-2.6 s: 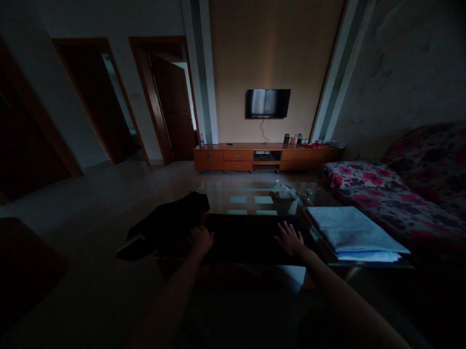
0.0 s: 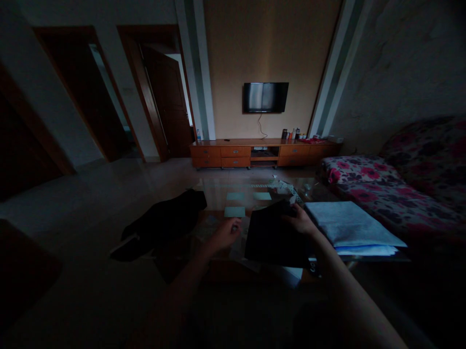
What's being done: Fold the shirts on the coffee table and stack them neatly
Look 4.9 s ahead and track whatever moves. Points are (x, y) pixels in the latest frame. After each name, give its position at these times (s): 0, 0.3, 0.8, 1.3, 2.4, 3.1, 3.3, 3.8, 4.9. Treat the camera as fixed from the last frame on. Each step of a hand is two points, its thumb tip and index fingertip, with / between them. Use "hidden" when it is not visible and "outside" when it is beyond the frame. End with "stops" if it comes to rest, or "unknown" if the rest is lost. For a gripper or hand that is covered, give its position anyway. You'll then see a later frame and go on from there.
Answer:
plain black shirt: (276, 236) (269, 248) (251, 257) (250, 259) (249, 259) (252, 258) (252, 263) (249, 242) (247, 219)
left hand: (241, 229)/(244, 225) (253, 235)/(242, 204) (253, 236)/(252, 227) (254, 239)/(253, 229) (247, 228)/(253, 231) (250, 245)/(249, 228) (249, 236)/(246, 228) (231, 222)/(229, 220) (230, 231)/(225, 234)
right hand: (282, 215)/(285, 211) (266, 229)/(268, 221) (259, 235)/(257, 221) (256, 234)/(252, 227) (252, 231)/(249, 229) (257, 252)/(255, 240) (264, 256)/(260, 247) (276, 222)/(276, 223) (266, 226)/(269, 228)

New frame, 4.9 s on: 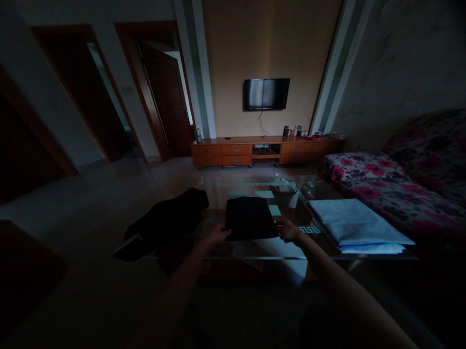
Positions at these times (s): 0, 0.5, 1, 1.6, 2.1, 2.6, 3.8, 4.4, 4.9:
plain black shirt: (250, 218) (250, 220) (250, 222) (250, 221) (250, 221) (251, 237) stops
right hand: (269, 225)/(272, 227) (274, 229)/(276, 232) (279, 236)/(278, 235) (237, 225)/(238, 217) (251, 231)/(256, 219) (269, 228)/(268, 219) (265, 228)/(273, 218) (258, 232)/(263, 220) (272, 233)/(278, 226)

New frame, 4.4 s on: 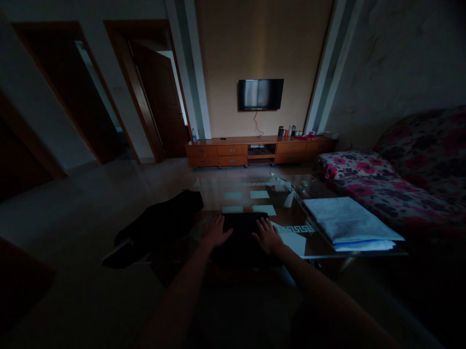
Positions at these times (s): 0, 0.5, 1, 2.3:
plain black shirt: (244, 239) (246, 239) (246, 242) (249, 260)
left hand: (232, 230)/(224, 218) (228, 233)/(215, 224) unknown
right hand: (253, 233)/(258, 221) (267, 234)/(273, 226) (267, 235)/(277, 247) (258, 237)/(257, 231)

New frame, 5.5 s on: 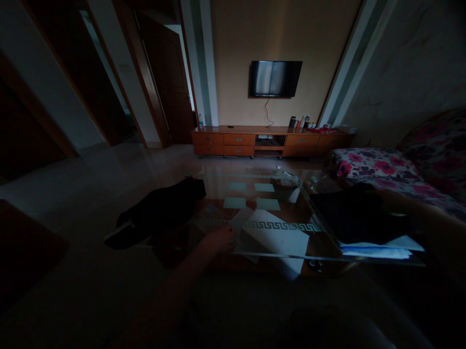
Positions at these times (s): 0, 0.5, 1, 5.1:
black T-shirt with red logo: (159, 209) (159, 209) (159, 209) (225, 225)
left hand: (234, 246)/(236, 241) (232, 247)/(235, 241) (219, 224)/(222, 216) (213, 189)/(223, 189)

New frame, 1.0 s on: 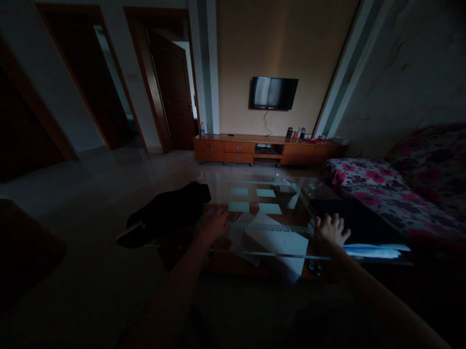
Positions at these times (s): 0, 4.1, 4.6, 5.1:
black T-shirt with red logo: (167, 211) (236, 224) (234, 248) (242, 243)
left hand: (228, 224)/(230, 217) (229, 189)/(235, 190) unknown
right hand: (320, 219)/(325, 216) (291, 221)/(280, 229) (271, 242)/(260, 215) (280, 205)/(278, 208)

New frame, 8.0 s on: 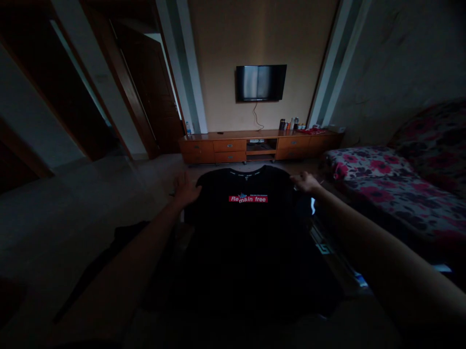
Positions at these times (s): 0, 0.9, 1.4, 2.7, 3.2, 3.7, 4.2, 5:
black T-shirt with red logo: (249, 238) (250, 263) (250, 260) (249, 260) (248, 261) (249, 265) (246, 261) (249, 263)
left hand: (201, 185)/(189, 173) (226, 255)/(224, 237) (195, 229)/(189, 227) (197, 234)/(196, 222) (183, 235)/(185, 216) (208, 251)/(218, 224) (209, 251)/(205, 235) (209, 249)/(209, 233)
right hand: (289, 175)/(297, 172) (280, 244)/(285, 230) (281, 242)/(283, 229) (281, 242)/(283, 229) (281, 242)/(283, 230) (281, 242)/(283, 230) (275, 244)/(277, 230) (302, 223)/(305, 225)

